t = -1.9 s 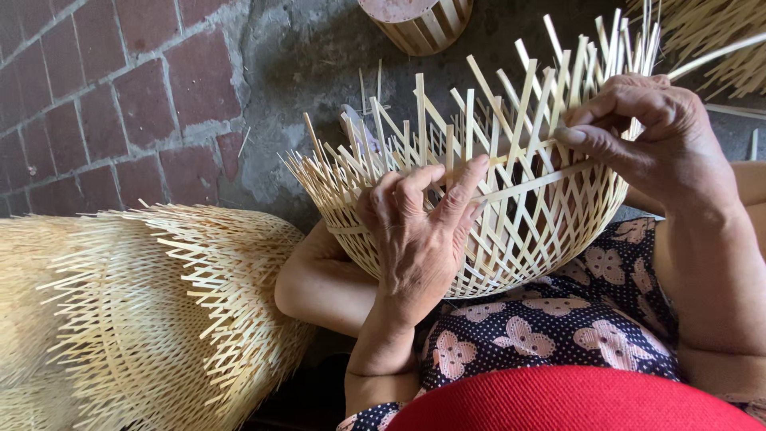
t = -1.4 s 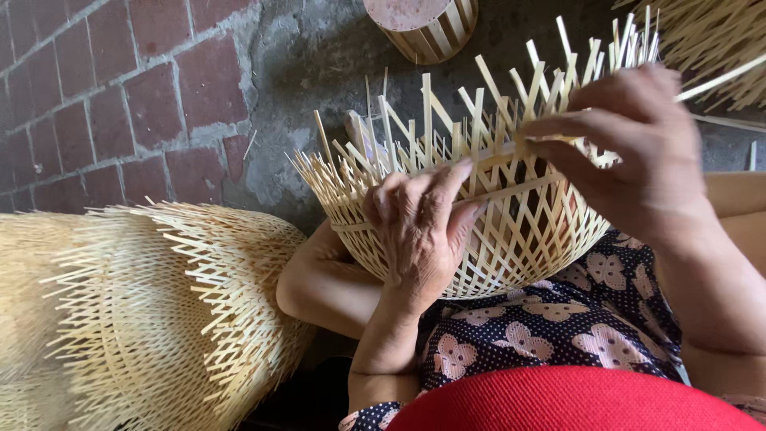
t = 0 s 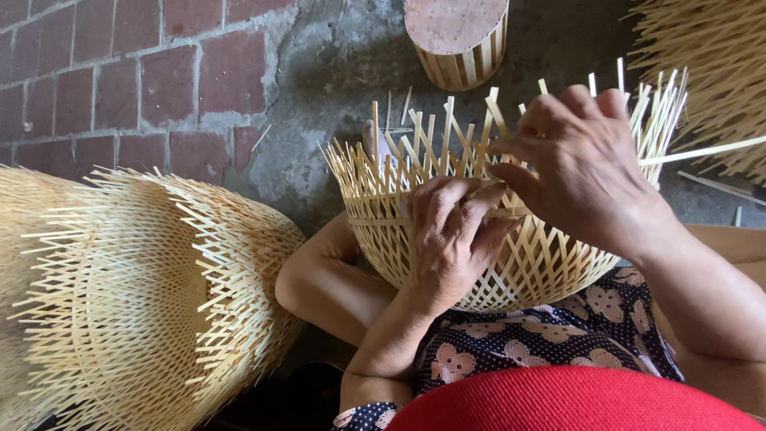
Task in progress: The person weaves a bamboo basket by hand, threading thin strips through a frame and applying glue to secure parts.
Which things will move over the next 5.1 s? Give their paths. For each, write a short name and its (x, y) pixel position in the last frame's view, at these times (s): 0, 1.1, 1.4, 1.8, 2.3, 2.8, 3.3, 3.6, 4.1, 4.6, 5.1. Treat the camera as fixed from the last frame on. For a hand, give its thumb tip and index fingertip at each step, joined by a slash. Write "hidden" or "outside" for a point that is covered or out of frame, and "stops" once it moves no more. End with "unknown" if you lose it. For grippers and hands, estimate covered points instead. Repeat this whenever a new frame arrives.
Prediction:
partly woven bamboo basket: (509, 210) (491, 206) (490, 205) (488, 203) (489, 205) (479, 205) (510, 208) (503, 204) (525, 201) (521, 210) (522, 212)
long thin bamboo strip: (652, 160) (649, 155) (633, 156) (644, 153) (631, 157) (647, 152) (686, 152) (668, 148) (681, 145) (615, 161) (614, 167)
left hand: (518, 222)/(500, 189) (532, 218)/(506, 188) (533, 215)/(509, 187) (536, 216)/(517, 176) (539, 221)/(510, 182) (528, 216)/(497, 181) (357, 191)/(349, 175) (370, 198)/(368, 187) (388, 189)/(388, 182) (482, 201)/(468, 171) (488, 203)/(484, 171)
right hand: (496, 179)/(501, 145) (469, 160)/(483, 117) (468, 162)/(467, 137) (476, 163)/(477, 141) (469, 159)/(474, 137) (524, 149)/(544, 105) (706, 131)/(667, 123) (667, 118)/(629, 111) (736, 153)/(729, 121) (586, 178)/(600, 159) (591, 184)/(605, 168)

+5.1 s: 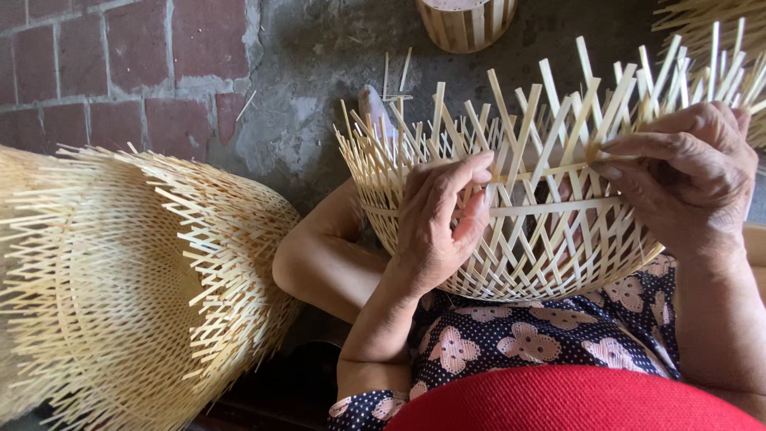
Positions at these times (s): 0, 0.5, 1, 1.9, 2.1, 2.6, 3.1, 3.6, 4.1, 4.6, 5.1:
partly woven bamboo basket: (521, 201) (520, 199) (526, 199) (533, 198) (532, 196) (527, 198) (537, 194) (550, 192) (546, 191) (545, 192) (555, 192)
long thin bamboo strip: (622, 153) (616, 152) (646, 149) (712, 134) (703, 135) (692, 153) (728, 120) (760, 125) outside (763, 125) (765, 143)
left hand: (485, 192)/(481, 159) (499, 187)/(483, 183) (508, 185)/(506, 171) (497, 185)/(507, 167) (496, 184)/(506, 166) (501, 185)/(509, 164) (494, 186)/(504, 167) (491, 186)/(504, 167) (489, 187)/(502, 169) stops
right hand: (596, 170)/(612, 153) (581, 169)/(598, 153) (588, 172)/(606, 154) (558, 153)/(578, 152) (553, 158)/(569, 149) (628, 180)/(633, 173) (620, 138)/(642, 135) (721, 144)/(738, 123) (634, 125)/(639, 122) (661, 111)/(666, 109) (691, 96)/(693, 132)

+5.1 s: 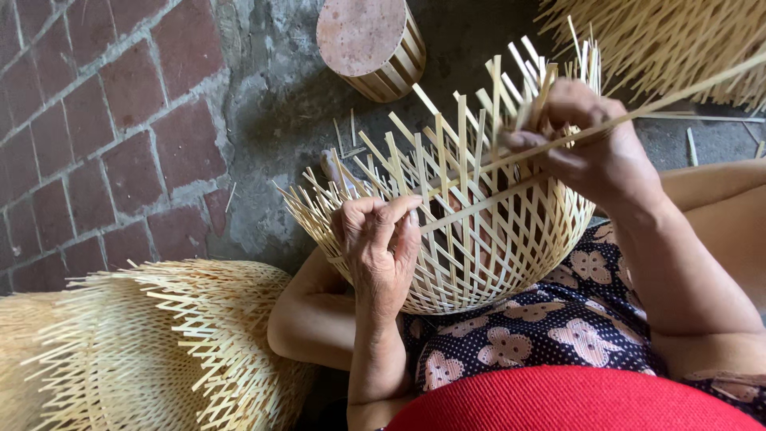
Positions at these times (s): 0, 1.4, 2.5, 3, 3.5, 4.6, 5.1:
partly woven bamboo basket: (461, 206) (463, 208) (448, 216) (448, 215) (437, 220) (429, 224) (426, 227)
long thin bamboo strip: (604, 125) (606, 108) (588, 119) (587, 122) (577, 128) (560, 141) (524, 157)
left hand: (413, 214)/(413, 199) (416, 213)/(415, 198) (414, 213)/(412, 199) (418, 213)/(415, 197) (427, 210)/(418, 200) (428, 211)/(420, 200) (414, 214)/(368, 189)
right hand: (529, 105)/(544, 131) (554, 127)/(578, 99) (471, 159)/(475, 147) (469, 165)/(469, 141) (454, 171)/(458, 128) (421, 183)/(415, 167) (465, 234)/(449, 170)

